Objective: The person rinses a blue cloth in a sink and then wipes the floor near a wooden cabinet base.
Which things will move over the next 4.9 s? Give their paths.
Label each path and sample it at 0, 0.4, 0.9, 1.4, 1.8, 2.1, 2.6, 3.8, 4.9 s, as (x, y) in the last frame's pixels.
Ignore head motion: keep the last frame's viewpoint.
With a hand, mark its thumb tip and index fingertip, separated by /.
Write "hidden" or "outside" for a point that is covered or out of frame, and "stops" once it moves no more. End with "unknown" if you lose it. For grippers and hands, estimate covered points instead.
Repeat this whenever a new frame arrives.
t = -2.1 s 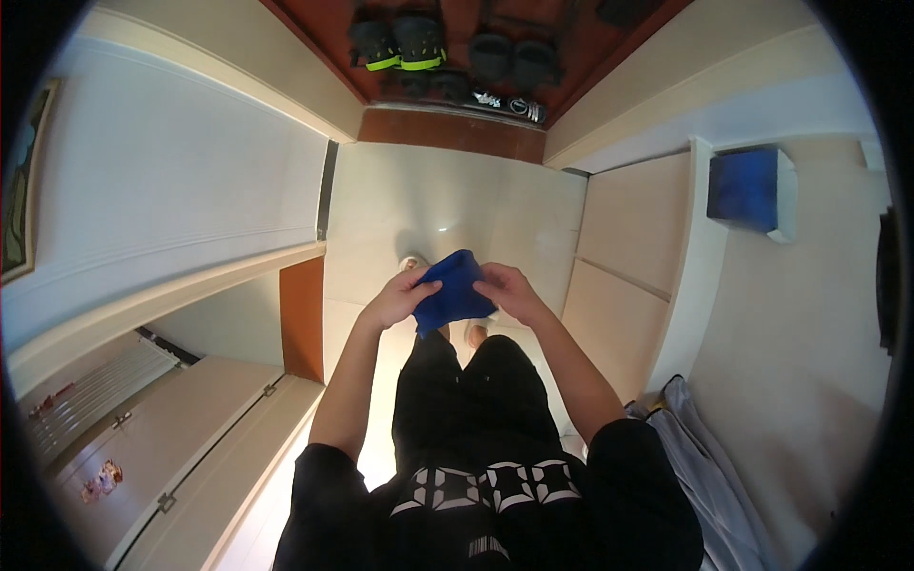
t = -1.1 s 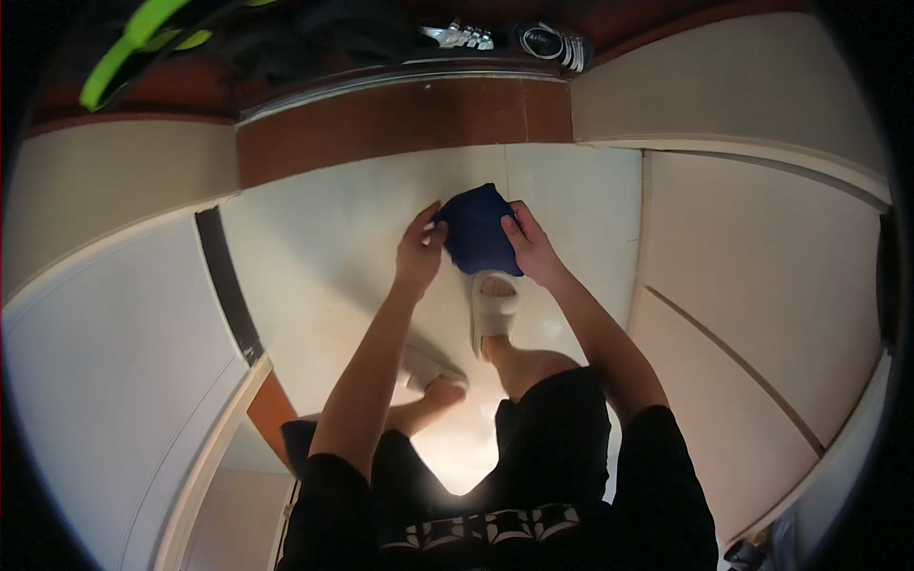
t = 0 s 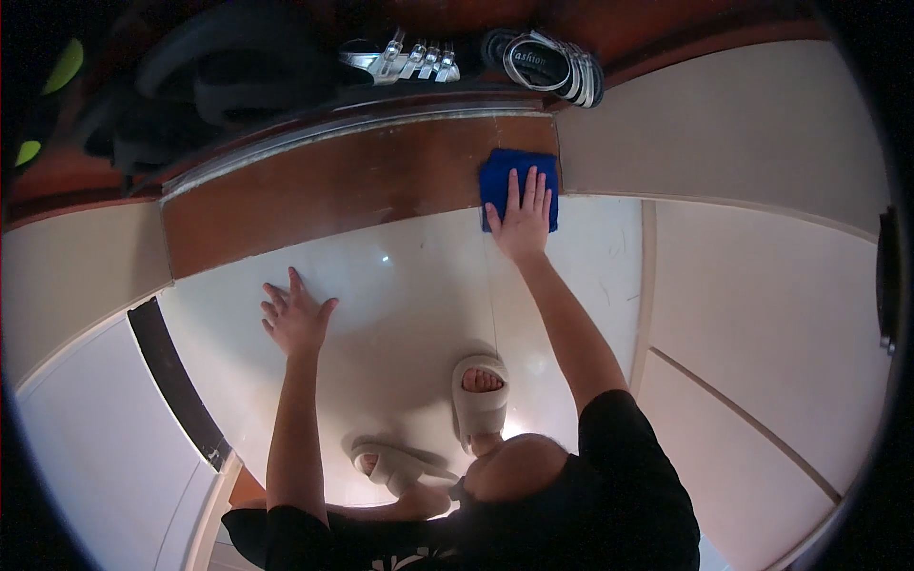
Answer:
blue cloth: (518, 190) (532, 147) (533, 158) (526, 185) (510, 153) (418, 160) (484, 152) (403, 189) (538, 145)
right hand: (492, 202)/(517, 170) (509, 154)/(532, 121) (508, 170)/(535, 134) (510, 198)/(525, 161) (483, 148)/(503, 122) (397, 174)/(402, 136) (456, 158)/(478, 124) (405, 212)/(402, 175) (530, 160)/(542, 131)

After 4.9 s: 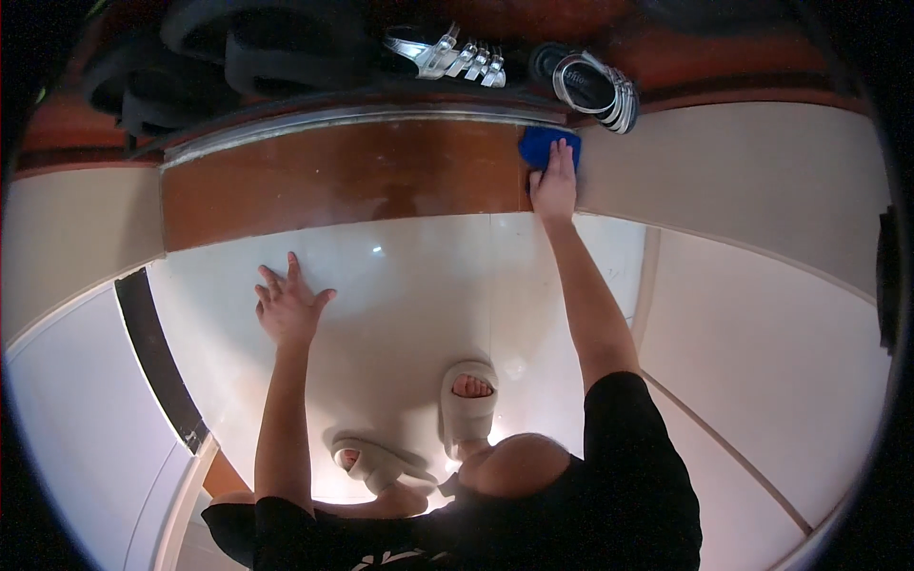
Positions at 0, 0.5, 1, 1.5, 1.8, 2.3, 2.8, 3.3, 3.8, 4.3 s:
blue cloth: (550, 157) (558, 163) (657, 148) (627, 161) (838, 195) (773, 163) (581, 154) (507, 153) (358, 161) (302, 173)
left hand: (328, 295)/(289, 254) (330, 294)/(290, 254) (331, 295)/(292, 253) (336, 292)/(298, 250) (333, 291)/(296, 250) (330, 291)/(293, 251) (332, 294)/(292, 254) (333, 299)/(292, 255) (228, 338)/(178, 305) (232, 338)/(181, 309)
right hand: (541, 171)/(556, 144) (555, 176)/(560, 150) (666, 173)/(664, 155) (629, 196)/(633, 181) (840, 229)/(838, 179) (755, 170)/(761, 131) (559, 159)/(567, 133) (481, 157)/(500, 126) (339, 179)/(342, 136) (280, 183)/(288, 147)

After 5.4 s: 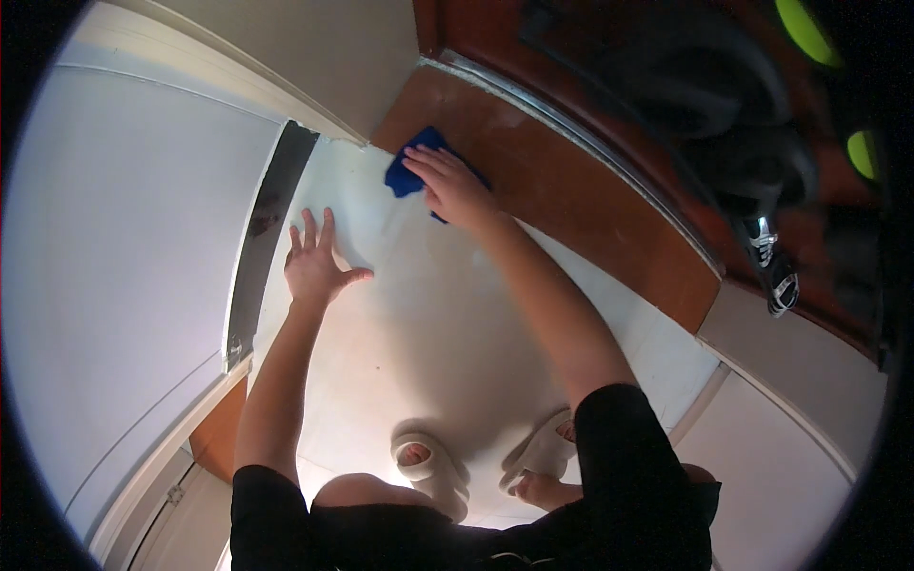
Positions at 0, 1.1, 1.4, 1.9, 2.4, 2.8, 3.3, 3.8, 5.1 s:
blue cloth: (428, 171) (398, 163) (432, 97) (393, 187) (395, 240) (554, 171) (544, 223) (440, 289) (632, 284)
left hand: (365, 280)/(323, 210) (366, 283)/(325, 210) (372, 281)/(331, 207) (368, 284)/(326, 209) (367, 283)/(327, 208) (363, 280)/(326, 205) (359, 277)/(320, 204) (359, 270)/(322, 198) (473, 249)/(466, 202)
right hand: (430, 187)/(413, 160) (408, 171)/(383, 151) (431, 113)/(423, 77) (404, 197)/(376, 174) (413, 253)/(385, 237) (547, 187)/(542, 155) (551, 246)/(548, 215) (450, 308)/(431, 286) (616, 295)/(638, 273)

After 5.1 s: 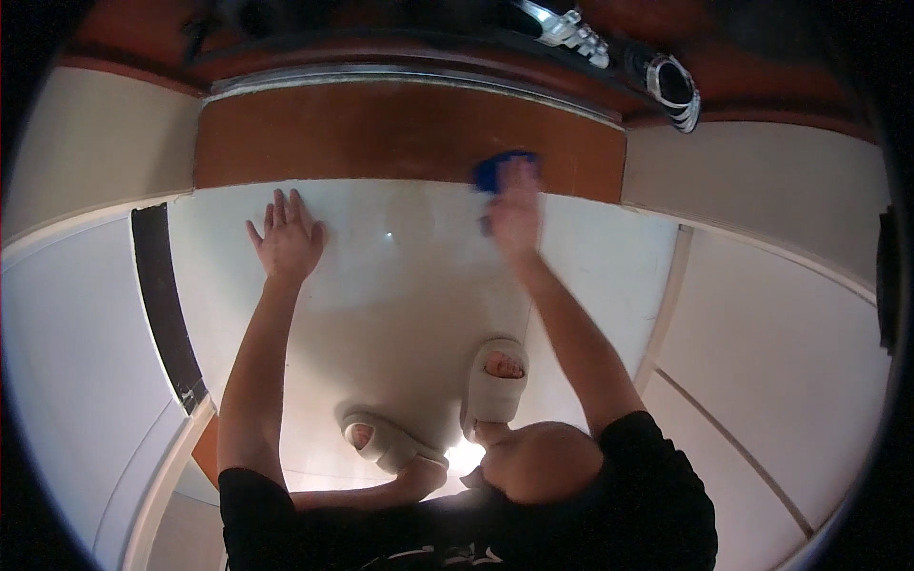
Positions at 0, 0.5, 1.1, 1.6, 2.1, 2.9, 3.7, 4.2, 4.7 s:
blue cloth: (504, 181) (382, 188) (347, 167) (223, 226) (190, 229) (183, 219) (193, 224) (200, 224) (191, 281)
left hand: (312, 227)/(287, 191) (338, 218)/(318, 183) (355, 187)/(346, 151) (226, 246)/(218, 216) (198, 229)/(178, 219) (185, 227)/(179, 202) (195, 232)/(194, 205) (214, 223)/(200, 199) (199, 284)/(185, 261)
right hand: (494, 201)/(505, 166) (375, 205)/(384, 164) (491, 261)/(494, 229) (493, 258)/(496, 225) unknown

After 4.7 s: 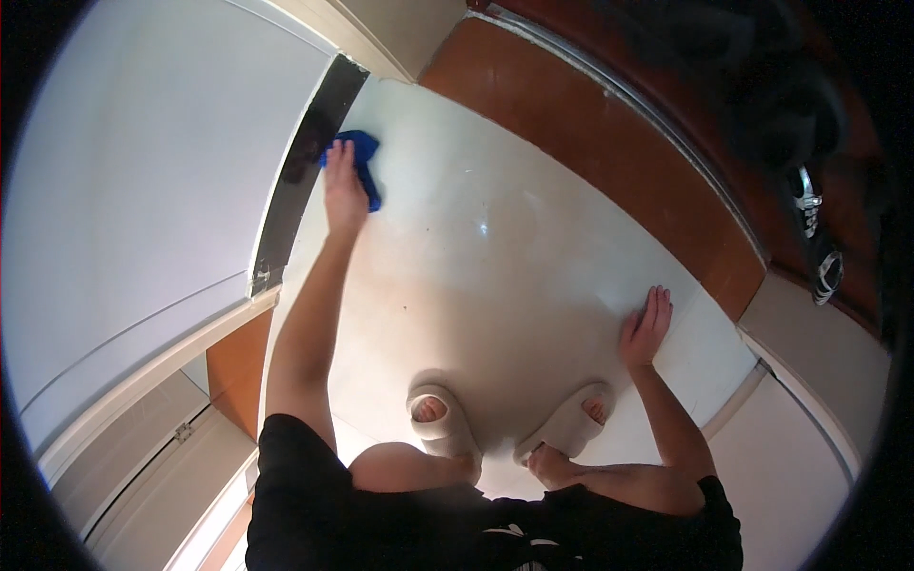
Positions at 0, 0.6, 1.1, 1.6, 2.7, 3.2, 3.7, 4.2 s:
blue cloth: (351, 164) (508, 228) (424, 219) (318, 237) (376, 212) (298, 291) (482, 272) (419, 168)
left hand: (358, 173)/(359, 142) (496, 241)/(517, 218) (424, 244)/(430, 212) (335, 255)/(328, 222) (394, 236)/(381, 200) (313, 303)/(291, 277) (474, 304)/(483, 265) (428, 202)/(431, 161)
right hand: (637, 315)/(656, 288) (641, 315)/(658, 290) (640, 314)/(657, 288) (644, 313)/(660, 288) (644, 311)/(660, 287) (643, 314)/(659, 289) (641, 314)/(658, 289) (644, 332)/(664, 306)

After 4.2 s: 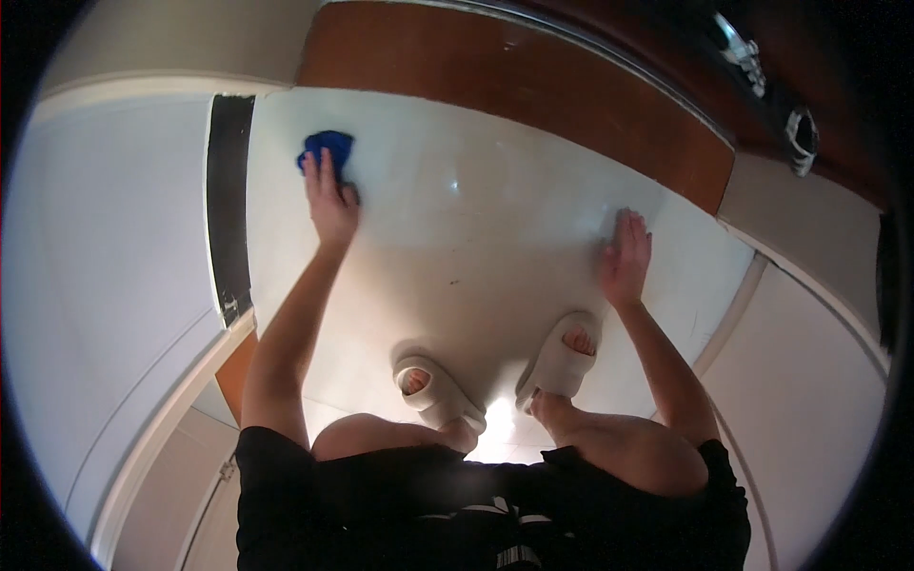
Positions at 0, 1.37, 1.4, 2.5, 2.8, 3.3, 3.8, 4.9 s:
blue cloth: (327, 158) (501, 191) (500, 193) (398, 134) (552, 247) (566, 124) (600, 268) (661, 197)
left hand: (348, 186)/(334, 148) (470, 206)/(512, 204) (471, 205)/(514, 204) (399, 159)/(392, 117) (535, 263)/(564, 249) (560, 145)/(581, 120) (581, 268)/(611, 268) (648, 213)/(670, 201)
right hand: (614, 249)/(628, 217) (620, 369)/(636, 356) (619, 369)/(634, 357) (615, 364)/(651, 346) (618, 362)/(654, 346) (613, 356)/(650, 342) (619, 360)/(648, 346) (618, 363)/(647, 350)

